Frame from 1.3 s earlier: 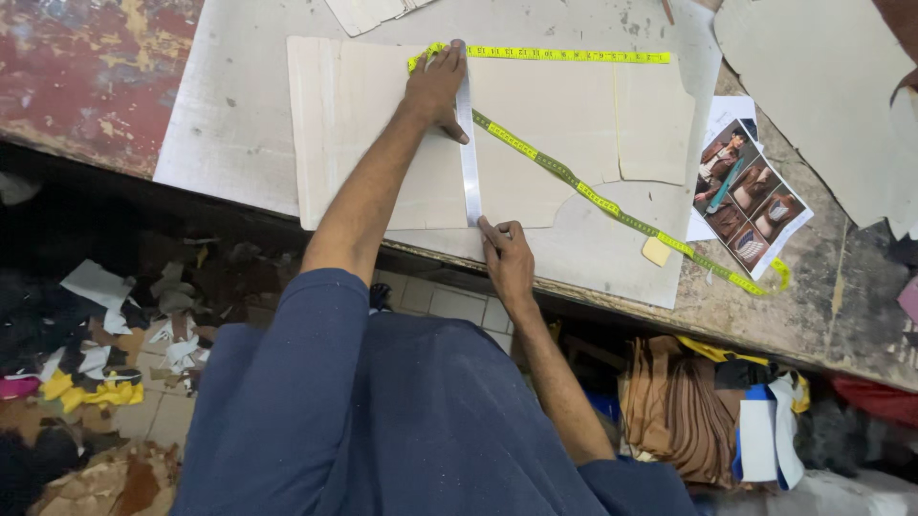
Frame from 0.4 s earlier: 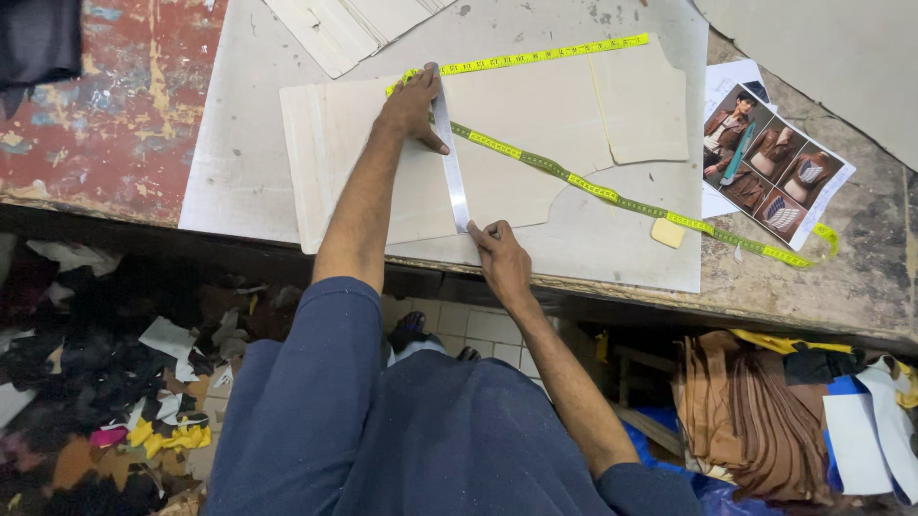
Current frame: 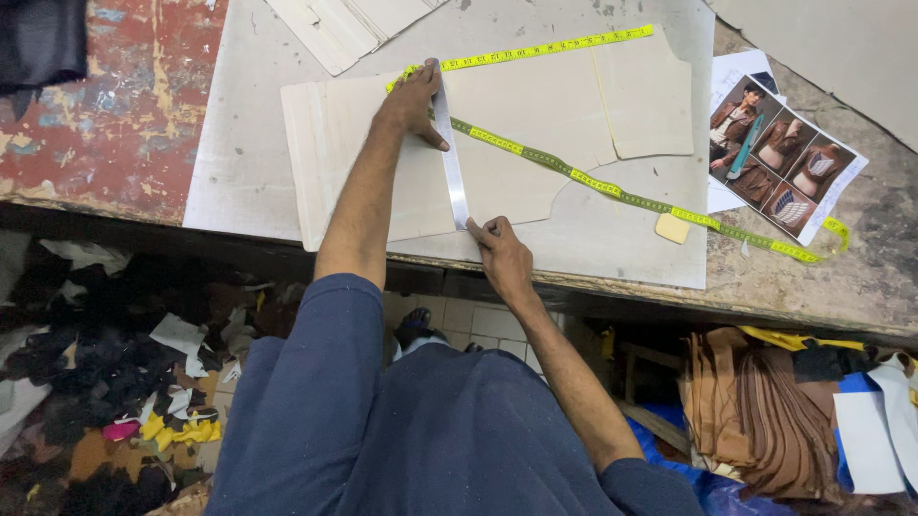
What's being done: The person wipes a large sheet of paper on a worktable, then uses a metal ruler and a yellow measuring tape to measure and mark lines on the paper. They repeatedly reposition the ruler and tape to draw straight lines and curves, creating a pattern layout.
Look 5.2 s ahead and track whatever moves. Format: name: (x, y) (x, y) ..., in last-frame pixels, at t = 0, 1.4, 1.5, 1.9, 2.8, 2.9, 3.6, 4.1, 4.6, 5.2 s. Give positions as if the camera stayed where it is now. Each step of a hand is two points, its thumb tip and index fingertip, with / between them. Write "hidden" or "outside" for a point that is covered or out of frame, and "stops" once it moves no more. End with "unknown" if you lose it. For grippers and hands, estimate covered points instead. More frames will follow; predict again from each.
yellow tailor's chalk: (673, 228) (673, 228) (673, 228) (686, 227) (487, 215) (485, 218) (468, 124) (492, 245) (467, 79) (466, 91)
right hand: (479, 244)/(466, 222) (543, 232)/(546, 216) (618, 227)/(641, 213) (679, 230)/(709, 233) (480, 213)/(489, 189) (478, 217)/(487, 191) (455, 119)/(459, 96) (478, 226)/(481, 205) (450, 71)/(458, 50) (450, 84)/(454, 67)

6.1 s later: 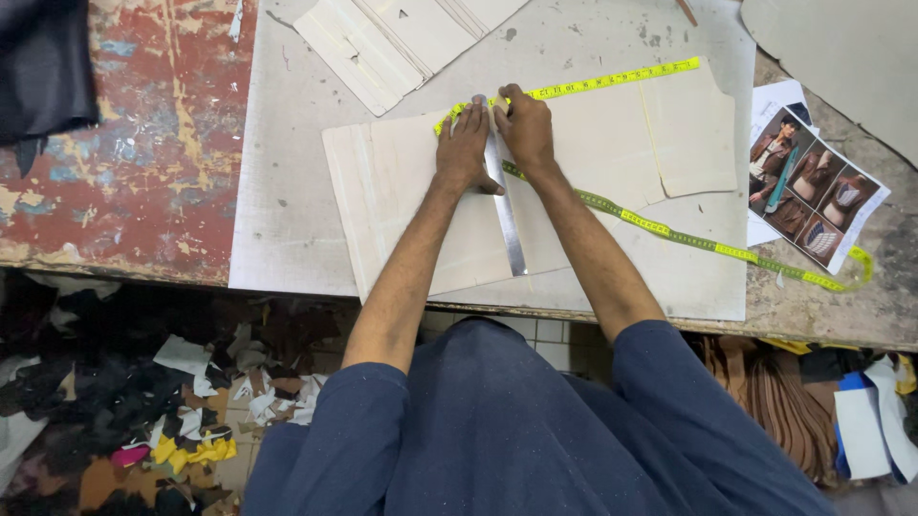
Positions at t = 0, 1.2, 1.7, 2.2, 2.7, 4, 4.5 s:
metal ruler: (499, 188) (506, 194) (523, 193) (544, 227) (529, 197) (465, 185) (467, 184)
yellow measuring tape: (578, 195) (576, 202) (591, 208) (643, 206) (607, 191) stops
yellow tailor's chalk: (501, 105) (600, 270) (512, 300) (566, 268) (505, 257) (488, 261) (499, 253)
left hand: (496, 197)/(483, 109) (480, 165)/(464, 111) (520, 31)/(528, 20) (724, 125)/(773, 116) (512, 313)/(506, 282) (467, 192)/(456, 130) (471, 190)/(458, 129)
right hand: (495, 112)/(503, 93) (604, 261)/(612, 250) (521, 296)/(511, 267) (575, 267)/(574, 259) (514, 255)/(528, 226) (491, 268)/(502, 248) (501, 257)/(514, 237)

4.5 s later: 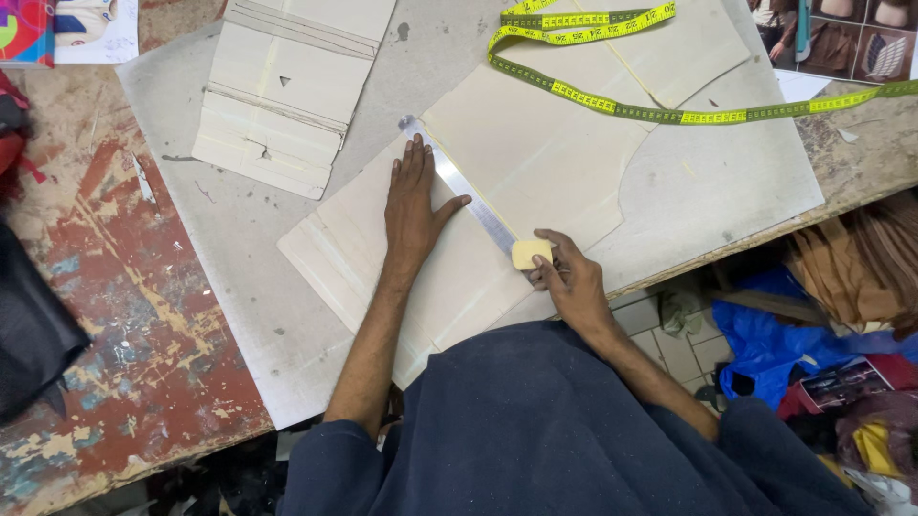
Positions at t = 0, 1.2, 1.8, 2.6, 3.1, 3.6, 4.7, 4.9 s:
metal ruler: (465, 195) (472, 203) (469, 205) (381, 279) stops
yellow measuring tape: (614, 107) (614, 107) (614, 107) (597, 131) (731, 34) outside stops
yellow tailor's chalk: (532, 254) (419, 117) (618, 331) (618, 167) outside outside outside outside
left hand: (471, 202)/(425, 150) (472, 209)/(425, 154) (462, 207)/(434, 154) (695, 424)/(699, 421) unknown
right hand: (536, 258)/(538, 228) (421, 128)/(413, 98) (618, 331)/(613, 303) (616, 161)/(618, 146) outside outside outside outside

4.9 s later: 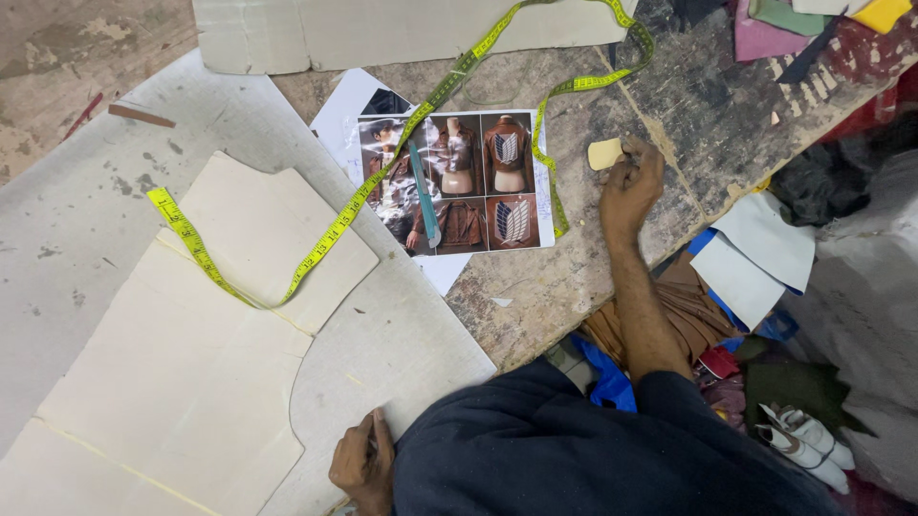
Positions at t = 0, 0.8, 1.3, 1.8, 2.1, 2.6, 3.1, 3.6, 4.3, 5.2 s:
yellow measuring tape: (435, 99) (435, 99) (435, 99) (435, 99) (435, 99) (435, 99) (435, 99) (435, 99) (388, 131) (379, 233)
yellow tailor's chalk: (605, 153) (588, 199) stops
left hand: (378, 412)/(372, 416) (370, 412)/(367, 416) (366, 420)/(361, 425) (369, 424)/(364, 431) (369, 426)/(364, 433) (367, 427)/(363, 434) (369, 426)/(364, 432) (317, 422)/(325, 421) (275, 430)/(233, 423) outside
right hand: (622, 161)/(631, 139) (630, 181)/(628, 169) (609, 183)/(607, 159) (605, 178)/(599, 162) (604, 176)/(599, 162) (603, 175)/(601, 162) (606, 179)/(603, 163) (434, 290)/(422, 276) (294, 263)/(264, 210) (274, 358)/(253, 356)

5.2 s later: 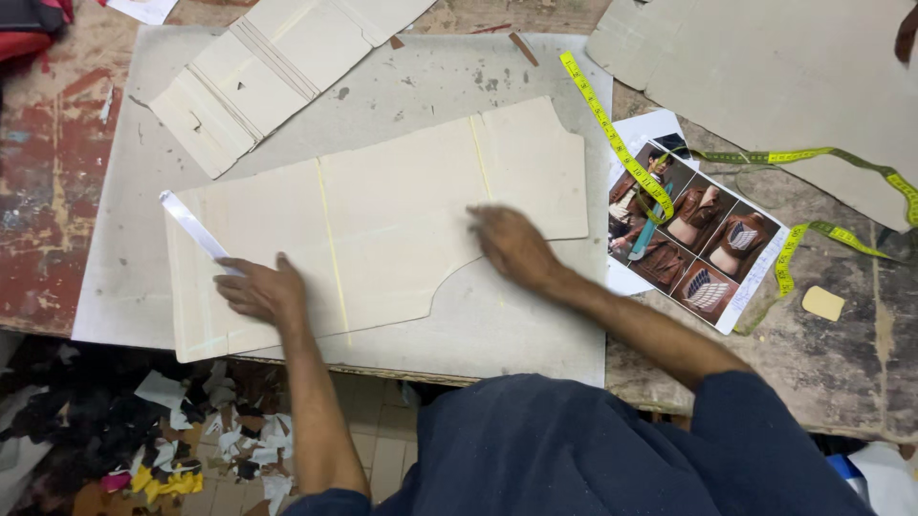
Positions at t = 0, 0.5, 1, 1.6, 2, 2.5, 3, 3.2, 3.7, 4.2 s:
metal ruler: (218, 254) (221, 269) (471, 206) (501, 197) (499, 202) (500, 200) (499, 194) stops
yellow tailor's chalk: (822, 302) (822, 302) (822, 302) (822, 302) (822, 302) (822, 302) (822, 302) (822, 302) (872, 295) (863, 281)
left hand: (285, 258)/(218, 263) (232, 271)/(216, 277) (480, 218)/(472, 221) (503, 214)/(483, 142) (500, 221)/(483, 142) (502, 221)/(486, 141) (498, 231)/(494, 142) (496, 228)/(497, 144) (500, 221)/(500, 143) (501, 222)/(500, 144)
right hand: (486, 241)/(477, 229) (469, 342)/(456, 320) (494, 287)/(500, 245) (515, 262)/(519, 233) (510, 272)/(515, 239) (516, 269)/(520, 239) (662, 273)/(659, 256) (839, 318)/(854, 290) (850, 319)/(869, 286) (864, 300)/(883, 275)

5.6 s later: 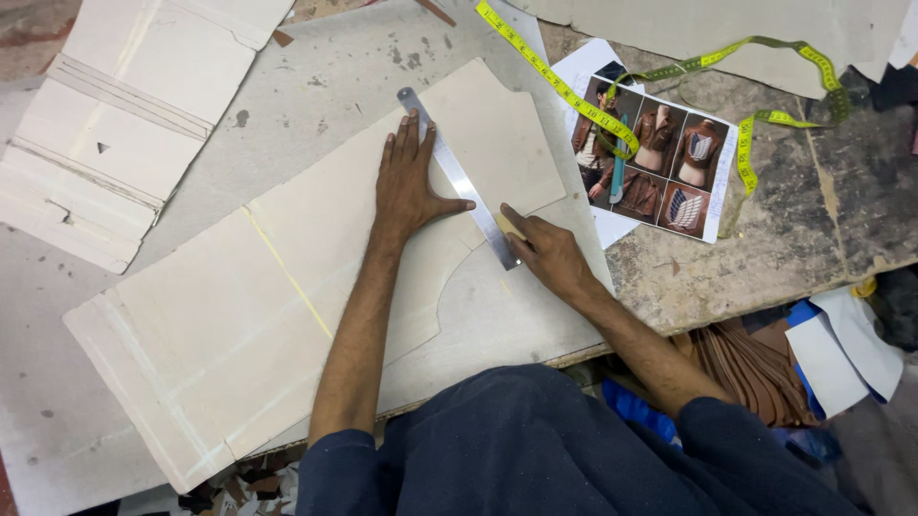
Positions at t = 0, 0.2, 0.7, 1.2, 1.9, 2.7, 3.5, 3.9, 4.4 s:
metal ruler: (459, 178) (459, 176) (457, 177) (455, 182) (405, 286) stops
yellow tailor's chalk: (509, 225) (489, 191) (425, 92) (577, 275) (572, 261) stops
left hand: (473, 211)/(426, 123) (474, 212)/(422, 122) (472, 213)/(419, 120) (469, 215)/(436, 135) (347, 371)/(332, 355) (412, 372)/(400, 349) (377, 375)/(375, 395) (374, 371)/(374, 402) (372, 369)/(375, 397)
right hand: (508, 239)/(504, 202) (490, 208)/(484, 171) (426, 105)/(419, 66) (580, 291)/(578, 260) (499, 325)/(500, 295) (454, 315)/(456, 313) (513, 324)/(526, 331) stops

